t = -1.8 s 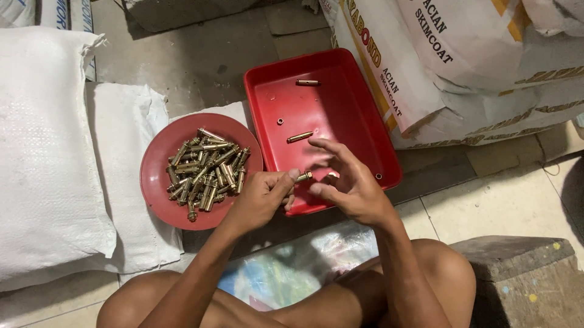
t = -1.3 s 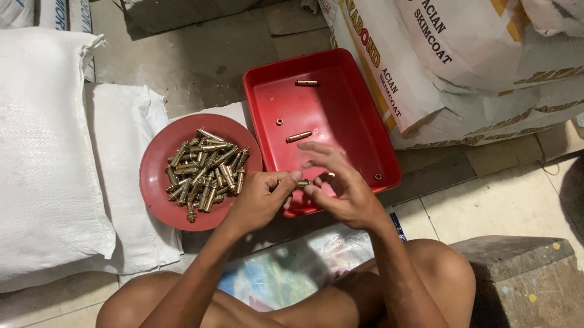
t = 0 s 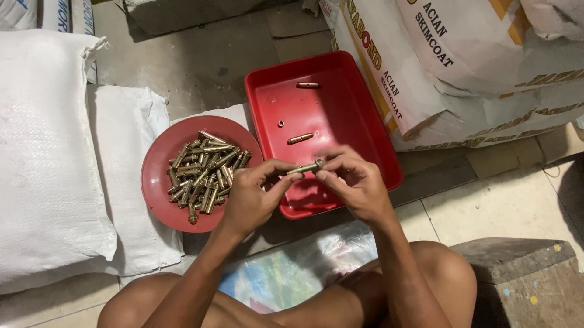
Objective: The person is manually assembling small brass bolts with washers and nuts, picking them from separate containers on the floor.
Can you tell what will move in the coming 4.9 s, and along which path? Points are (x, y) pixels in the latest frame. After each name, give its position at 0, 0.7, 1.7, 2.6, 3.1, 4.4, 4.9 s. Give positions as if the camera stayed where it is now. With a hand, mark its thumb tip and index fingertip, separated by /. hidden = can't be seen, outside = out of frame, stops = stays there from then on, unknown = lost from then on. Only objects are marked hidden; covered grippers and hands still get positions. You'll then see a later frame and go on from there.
brass anchor bolt: (304, 169) (304, 170) (305, 172) (309, 167) (292, 179) stops
left hand: (294, 178)/(298, 169) (293, 180)/(297, 171) (296, 181)/(300, 174) (303, 173)/(307, 164) (252, 169)/(248, 145) (226, 172)/(221, 156) (198, 172)/(204, 165)
right hand: (319, 176)/(317, 174) (324, 171)/(320, 156) (317, 176)/(314, 165) (319, 171)/(314, 162) (322, 166)/(331, 135) (241, 155)/(229, 150) (220, 177)/(212, 157)

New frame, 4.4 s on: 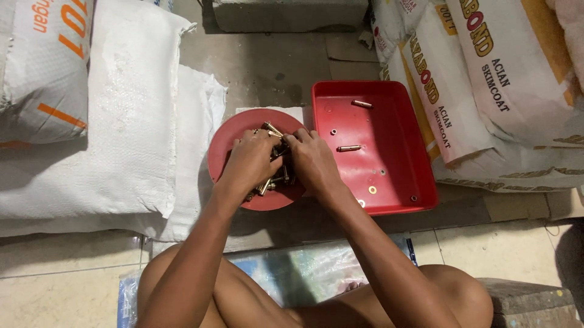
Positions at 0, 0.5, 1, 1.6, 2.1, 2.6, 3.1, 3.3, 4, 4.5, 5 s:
brass anchor bolt: hidden hidden (321, 151) (354, 168) (345, 175) (344, 180) (346, 178) (345, 179) (351, 176) (352, 171) (352, 171)
left hand: (280, 158)/(276, 144) (267, 151)/(269, 147) (322, 152)/(318, 168) (353, 158)/(350, 181) (362, 175)/(359, 173) (354, 171)/(336, 199) (355, 170)/(337, 197) (354, 170)/(337, 198) (348, 166)/(345, 192) (355, 172)/(356, 177) (353, 171)/(357, 175)
right hand: (296, 146)/(286, 140) (281, 160)/(280, 141) (337, 144)/(332, 143) (377, 170)/(375, 167) (367, 170)/(365, 171) (364, 174)/(360, 172) (368, 173)/(362, 167) (373, 171)/(368, 158) (369, 176)/(369, 165) (383, 163)/(373, 158) (381, 167)/(383, 149)

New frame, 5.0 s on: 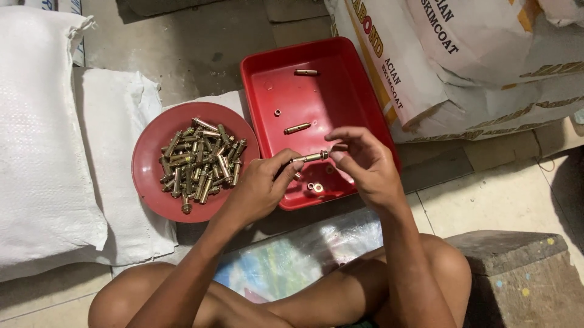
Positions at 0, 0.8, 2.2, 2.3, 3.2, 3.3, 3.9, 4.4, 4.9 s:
brass anchor bolt: hidden hidden hidden hidden (300, 175) (308, 173) stops
left hand: (296, 165)/(304, 168) (297, 167)/(305, 171) (208, 188)/(197, 170) (216, 188)/(207, 171) (292, 183)/(294, 172) (297, 183)/(300, 172) (300, 178)/(294, 195) (301, 177)/(297, 195) (301, 183)/(308, 170)
right hand: (331, 154)/(330, 132) (323, 168)/(318, 151) (231, 195)/(222, 186) (227, 180)/(213, 169) (317, 177)/(316, 169) (324, 174)/(322, 170) (326, 176)/(321, 172) (326, 176)/(324, 155) (325, 167)/(319, 186)

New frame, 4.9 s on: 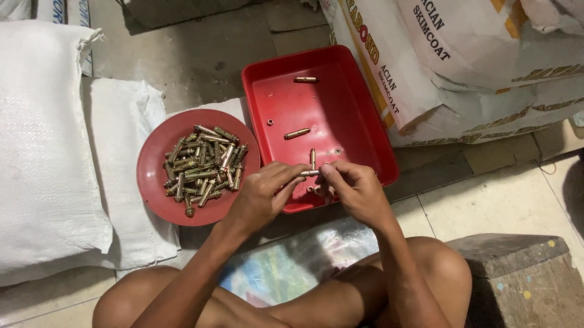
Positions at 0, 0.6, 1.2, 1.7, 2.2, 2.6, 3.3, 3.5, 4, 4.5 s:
left hand: (301, 181)/(308, 169) (300, 182)/(304, 183) (296, 175)/(299, 184) (296, 179)/(303, 168) (303, 181)/(304, 176) (302, 173)/(298, 198) (299, 175)/(302, 178) (298, 176)/(302, 173) (300, 178)/(303, 168) (304, 176)/(307, 163)
right hand: (325, 166)/(319, 185) (328, 172)/(321, 160) (327, 175)/(327, 150) (322, 175)/(317, 164) (325, 173)/(319, 159) (321, 177)/(314, 167) (320, 176)/(315, 163) (333, 166)/(327, 147) (320, 177)/(313, 167) (313, 179)/(310, 164)

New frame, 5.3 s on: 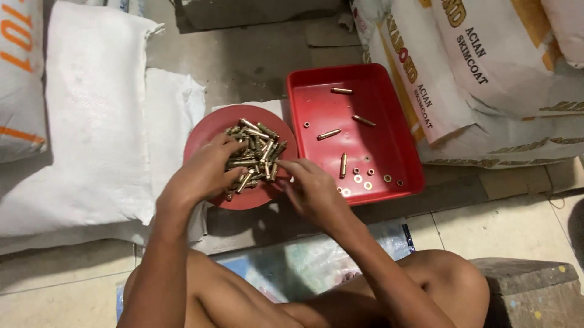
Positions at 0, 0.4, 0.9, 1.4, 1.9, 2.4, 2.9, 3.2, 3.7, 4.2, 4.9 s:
brass anchor bolt: hidden hidden (275, 151) (341, 177) (340, 171) (340, 172) (348, 178) (321, 167) (350, 173) (351, 171) (347, 169)
left hand: (241, 171)/(244, 147) (242, 166)/(245, 144) (272, 153)/(276, 140) (329, 186)/(336, 181) (338, 173)/(336, 177) (337, 171)/(319, 195) (337, 183)/(331, 195) (293, 172)/(294, 175) (334, 179)/(317, 197) (338, 174)/(321, 193) (334, 176)/(338, 178)
right hand: (285, 185)/(278, 162) (260, 167)/(251, 145) (293, 151)/(287, 142) (348, 172)/(342, 168) (346, 168)/(345, 175) (343, 173)/(338, 169) (351, 188)/(347, 180) (328, 172)/(322, 173) (350, 177)/(350, 155) (347, 179)/(343, 165) (353, 173)/(345, 166)

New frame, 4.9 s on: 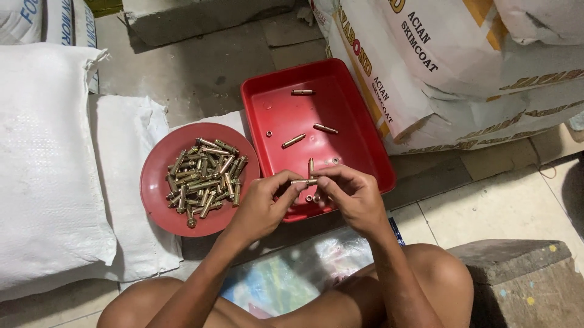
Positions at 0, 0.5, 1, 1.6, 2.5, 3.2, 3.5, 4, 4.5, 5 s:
brass anchor bolt: (305, 182) (306, 178) (305, 180) (306, 180) (306, 179) (295, 168) stops
left hand: (300, 188)/(306, 188) (296, 187)/(299, 178) (294, 190)/(298, 180) (295, 190)/(300, 180) (296, 188)/(300, 178) (294, 175)/(294, 141) (301, 197)/(306, 184) (316, 277)/(321, 254) (310, 289)/(319, 253) (310, 283)/(304, 275)
right hand: (320, 181)/(313, 174) (321, 183)/(317, 163) (323, 179)/(321, 154) (320, 178)/(315, 160) (323, 178)/(321, 155) (338, 165)/(337, 153) (369, 231)/(363, 234) (341, 246)/(349, 245) (333, 260)/(337, 235) (341, 239)/(339, 239)

